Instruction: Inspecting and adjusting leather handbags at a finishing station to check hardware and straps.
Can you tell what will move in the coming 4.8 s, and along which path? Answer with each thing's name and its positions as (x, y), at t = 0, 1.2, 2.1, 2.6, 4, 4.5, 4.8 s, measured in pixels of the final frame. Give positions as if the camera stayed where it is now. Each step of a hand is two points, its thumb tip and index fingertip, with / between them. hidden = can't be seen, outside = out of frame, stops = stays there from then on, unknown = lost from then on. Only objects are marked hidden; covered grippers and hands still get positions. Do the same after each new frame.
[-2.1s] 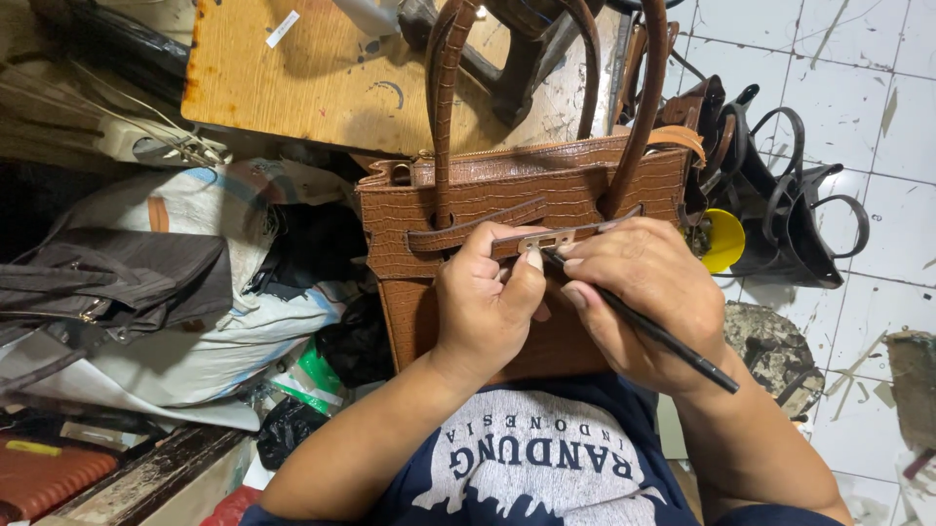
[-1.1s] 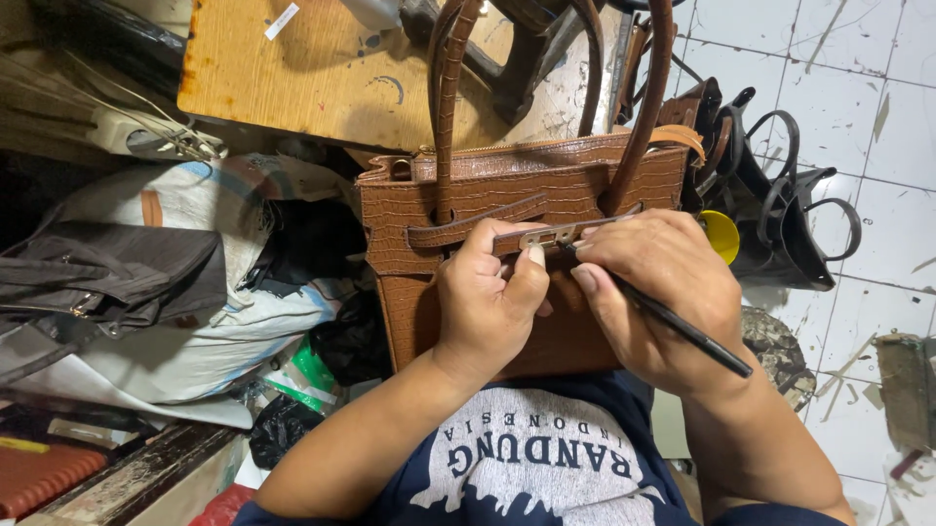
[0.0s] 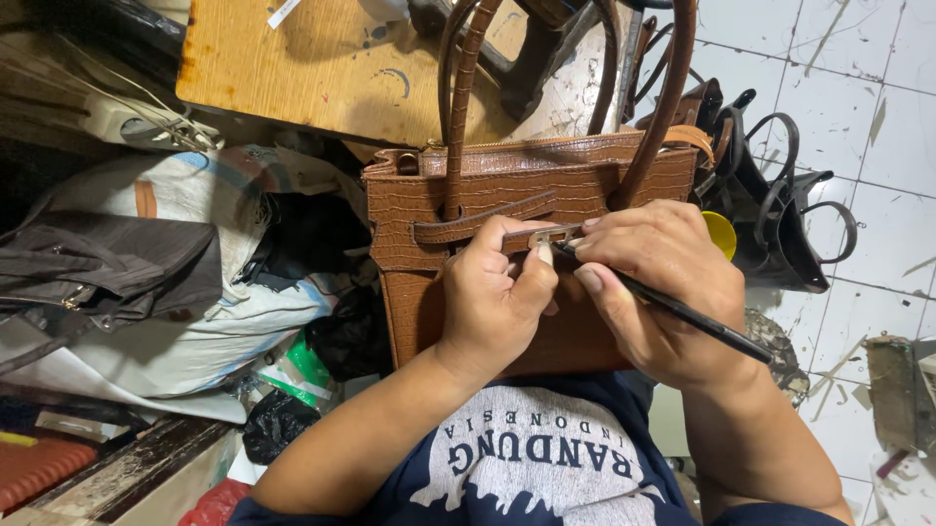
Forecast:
black pen: (668, 304) (640, 313) (650, 308) (660, 299) (645, 308) (653, 303) (738, 296)
right hand: (590, 266)/(581, 263) (573, 284)/(569, 270) (576, 280)/(569, 267) (580, 270)/(577, 265) (572, 279)/(569, 265) (576, 278)/(573, 264) (667, 268)/(626, 253)

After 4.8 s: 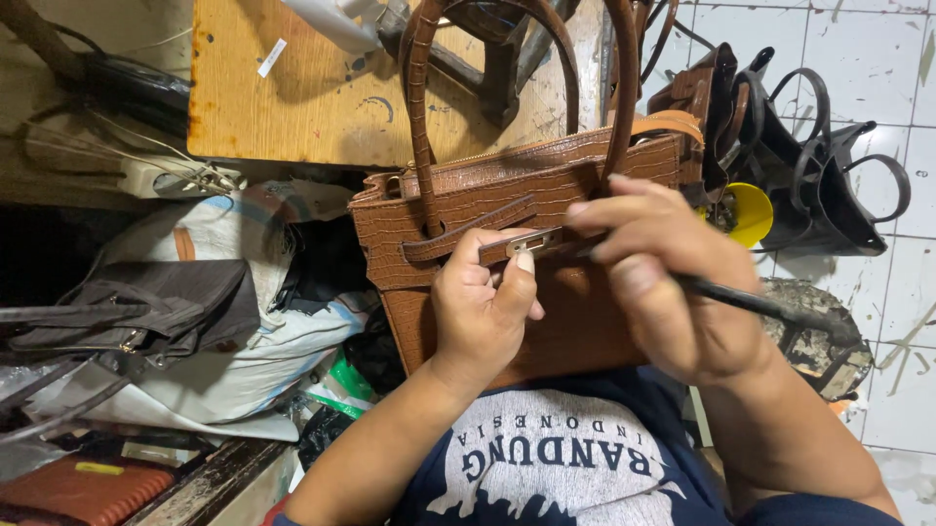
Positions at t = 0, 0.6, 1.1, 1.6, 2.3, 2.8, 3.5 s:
brown crocodile-pattern handbag: (519, 245) (525, 246) (532, 250) (538, 257) (529, 256) (543, 261) (540, 282)
black pen: (709, 289) (607, 292) (776, 216) (776, 107) (655, 37) (622, 51) (701, 30)
small gold clasp plate: (528, 244) (526, 247) (684, 153) (679, 64) hidden hidden (576, 68)
left hand: (527, 253)/(522, 245) (524, 256)/(525, 249) (491, 255)/(521, 247) (513, 283)/(539, 249) (515, 295)/(517, 271) (451, 293)/(454, 274) (412, 210)/(391, 165)
right hand: (633, 268)/(597, 256) (562, 249)/(553, 224) (687, 184)/(708, 156) (686, 89)/(700, 64) (619, 66)/(612, 53) (604, 77)/(592, 49) (614, 75)/(587, 48)

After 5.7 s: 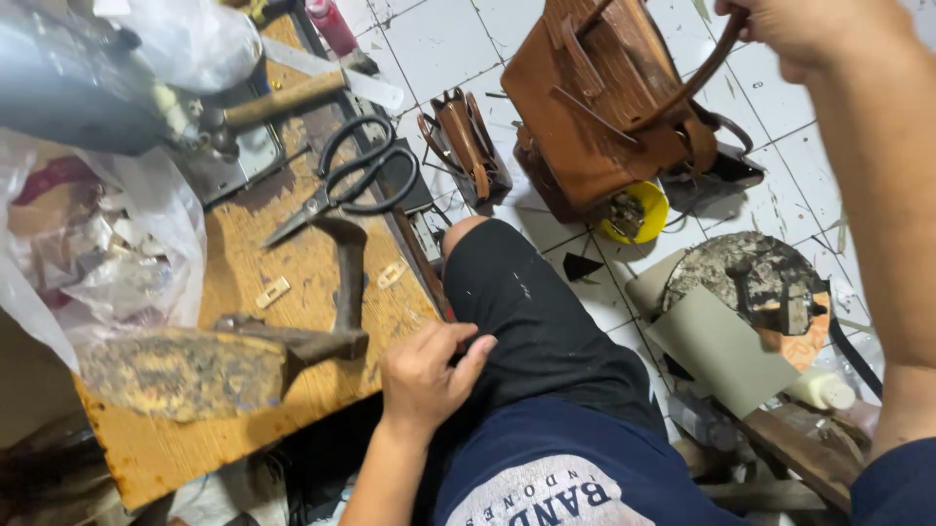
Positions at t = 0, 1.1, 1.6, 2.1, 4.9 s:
brown crocodile-pattern handbag: (600, 102) (460, 13) (473, 54) (462, 85) (462, 85)
right hand: (723, 0)/(737, 11) outside (470, 51)/(496, 7) (568, 222)/(580, 232) (557, 358)/(542, 343)

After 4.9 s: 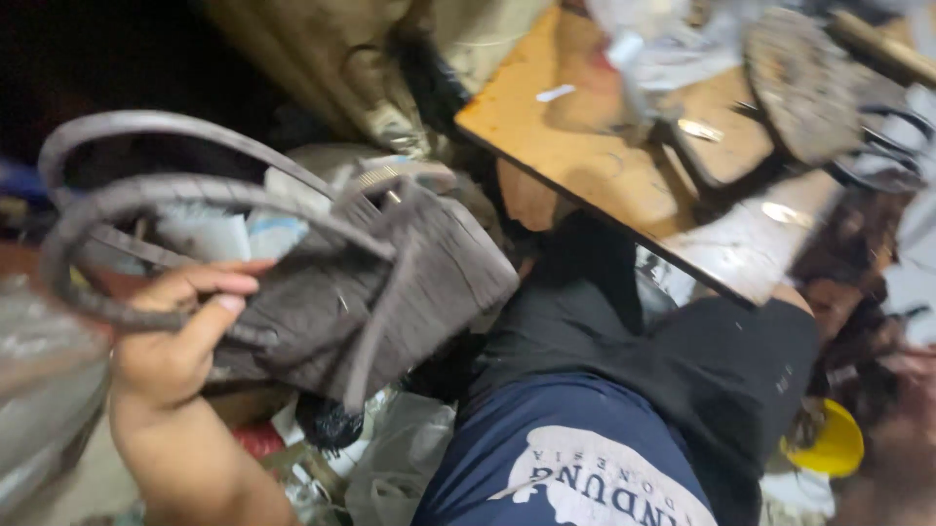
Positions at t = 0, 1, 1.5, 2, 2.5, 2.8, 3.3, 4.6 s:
black pen: hidden (893, 394) (897, 363) (886, 363) (890, 380) (892, 377) (891, 366) (787, 421)
grey textured handbag: (366, 292) (710, 331) (695, 324) (693, 325) (683, 323) (685, 317) (686, 318) (710, 322)
left hand: (241, 292)/(254, 285) (643, 295)/(654, 181) (635, 256)/(624, 201) (589, 232)/(604, 197) (592, 231)/(598, 212) (595, 228)/(603, 204) (600, 241)/(610, 199) (628, 271)/(612, 210)
right hand: (846, 384)/(877, 360) (812, 360)/(835, 318) (824, 324)/(836, 300) (826, 332)/(830, 297) (821, 353)/(842, 316) (820, 345)/(843, 313) (824, 331)/(848, 308) (747, 355)/(771, 350)

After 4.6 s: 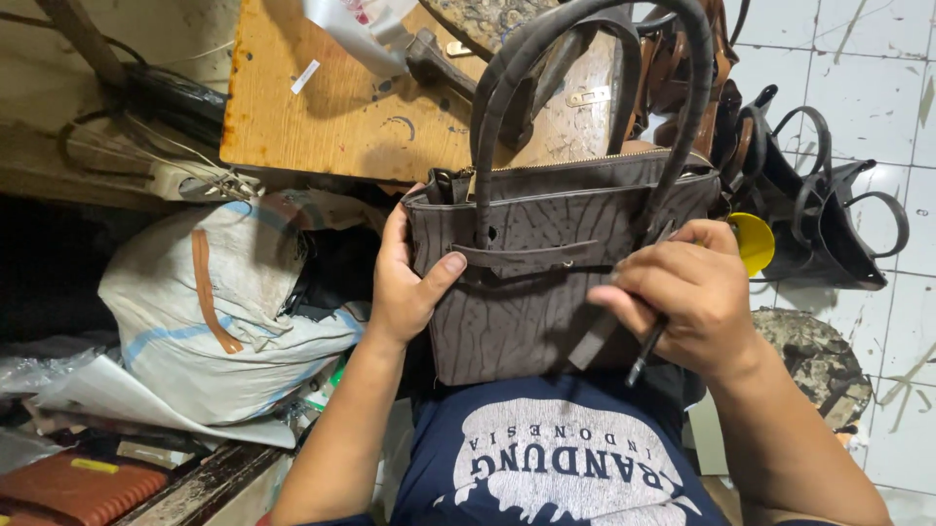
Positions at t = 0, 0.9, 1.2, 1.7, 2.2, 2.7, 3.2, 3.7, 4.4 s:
black pen: (651, 343) (613, 332) (605, 325) (607, 314) (612, 310) (617, 315) (654, 324) (743, 227) (753, 251)
left hand: (457, 256)/(419, 191) (475, 265)/(407, 183) (472, 262)/(405, 185) (487, 272)/(405, 170) (463, 257)/(412, 174) (435, 252)/(415, 184) (433, 245)/(421, 201) (413, 244)/(415, 198) (435, 254)/(420, 193)
right hand: (593, 293)/(613, 276) (557, 286)/(568, 285) (561, 285)/(572, 286) (570, 266)/(575, 267) (580, 259)/(575, 253) (580, 263)/(564, 254) (611, 271)/(608, 250) (687, 216)/(680, 179) (681, 243)/(694, 188)

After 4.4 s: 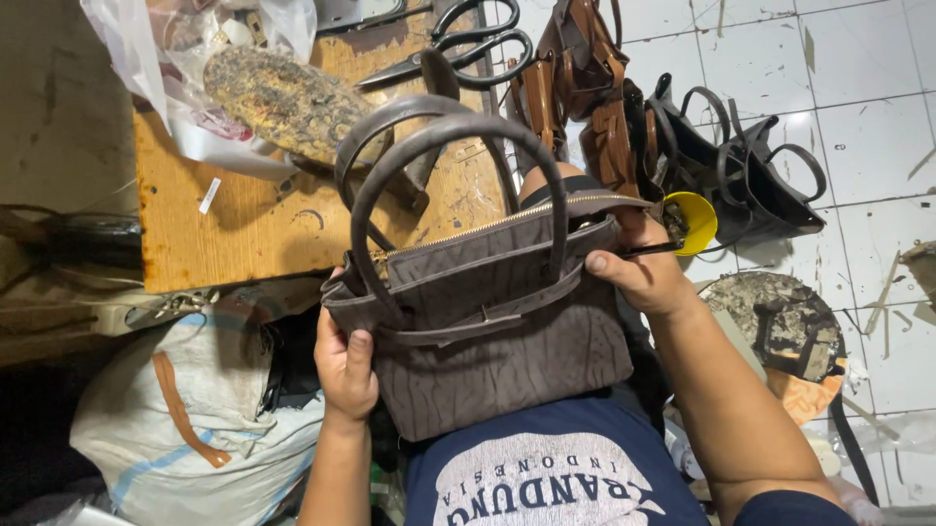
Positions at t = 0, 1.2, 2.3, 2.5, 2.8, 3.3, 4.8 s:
black pen: (646, 250) (647, 228) (661, 247) (625, 235) (619, 229) (626, 218) (664, 313)
grey textured handbag: (483, 319) (475, 293) (471, 323) (468, 324) (464, 332) (474, 331) (467, 321)
left hand: (357, 330)/(333, 274) (382, 355)/(341, 283) (353, 309)/(331, 288) (351, 311)/(328, 286) (367, 322)/(316, 274) (362, 319)/(332, 291) (359, 370)/(356, 356)
right hand: (582, 258)/(581, 204) (582, 230)/(565, 230) (625, 301)/(567, 212) (574, 284)/(545, 220) (545, 248)/(548, 213) (561, 235)/(566, 213) (588, 303)/(561, 285)

